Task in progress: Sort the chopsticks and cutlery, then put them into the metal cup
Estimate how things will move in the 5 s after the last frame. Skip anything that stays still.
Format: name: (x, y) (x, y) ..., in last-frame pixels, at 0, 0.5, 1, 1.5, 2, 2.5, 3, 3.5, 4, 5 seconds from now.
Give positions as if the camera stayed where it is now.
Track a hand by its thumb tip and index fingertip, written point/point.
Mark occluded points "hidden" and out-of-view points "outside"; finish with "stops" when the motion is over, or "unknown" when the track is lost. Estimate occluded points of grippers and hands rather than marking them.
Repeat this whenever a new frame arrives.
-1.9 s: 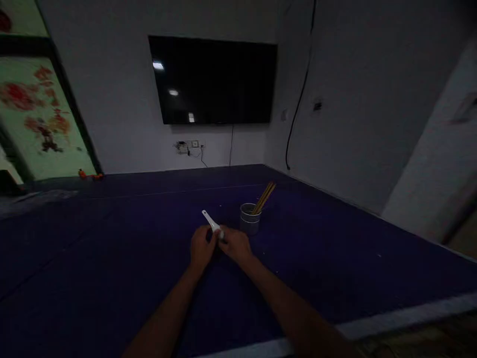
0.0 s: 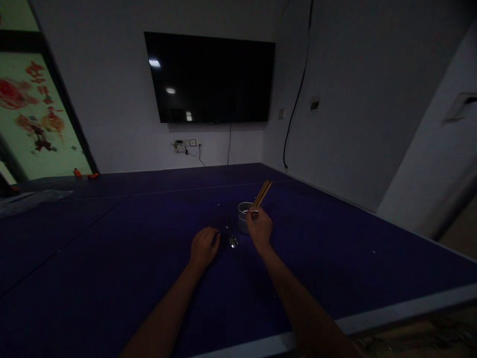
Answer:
metal spoon: (233, 241) (233, 241) (233, 241) (231, 243) (218, 233) (205, 224) (228, 218) (257, 212) (259, 209) hidden
left hand: (218, 236)/(219, 234) (218, 236)/(220, 235) (218, 236)/(220, 235) (218, 235)/(219, 237) (218, 235)/(219, 237) (215, 229)/(217, 230) (215, 236)/(218, 235) (217, 233)/(217, 225) stops
right hand: (250, 211)/(249, 211) (255, 210)/(252, 209) (253, 209)/(253, 207) (227, 234)/(233, 237) (229, 237)/(233, 238) (219, 239)/(220, 237) (213, 237)/(209, 232) (254, 213)/(247, 211) (255, 210)/(251, 209) (239, 219)/(255, 210)

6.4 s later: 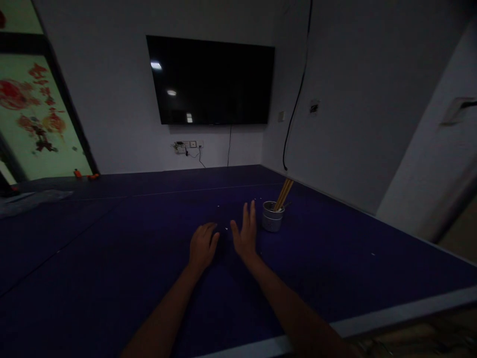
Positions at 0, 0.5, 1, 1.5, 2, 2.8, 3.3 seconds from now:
right hand: (234, 221)/(249, 204) (217, 234)/(208, 221) (221, 227)/(202, 231) (227, 220)/(203, 233) (226, 219)/(203, 234) (249, 214)/(258, 205) (262, 215)/(267, 212)

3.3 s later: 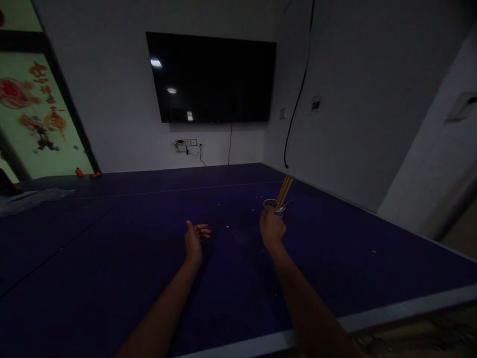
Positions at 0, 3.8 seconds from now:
metal cup: (274, 210) (154, 225)
right hand: (263, 213)/(268, 210) (216, 236)/(211, 237)

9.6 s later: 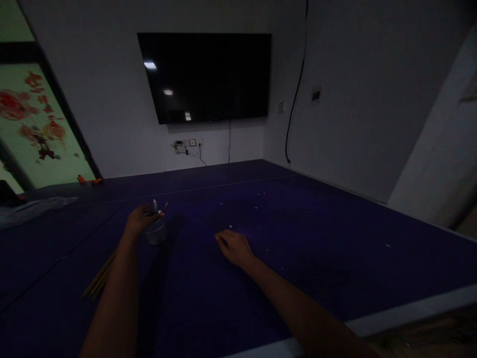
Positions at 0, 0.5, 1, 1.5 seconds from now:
left hand: (162, 214)/(152, 204) (162, 212)/(156, 208) (159, 214)/(158, 211) (159, 216)/(159, 212)

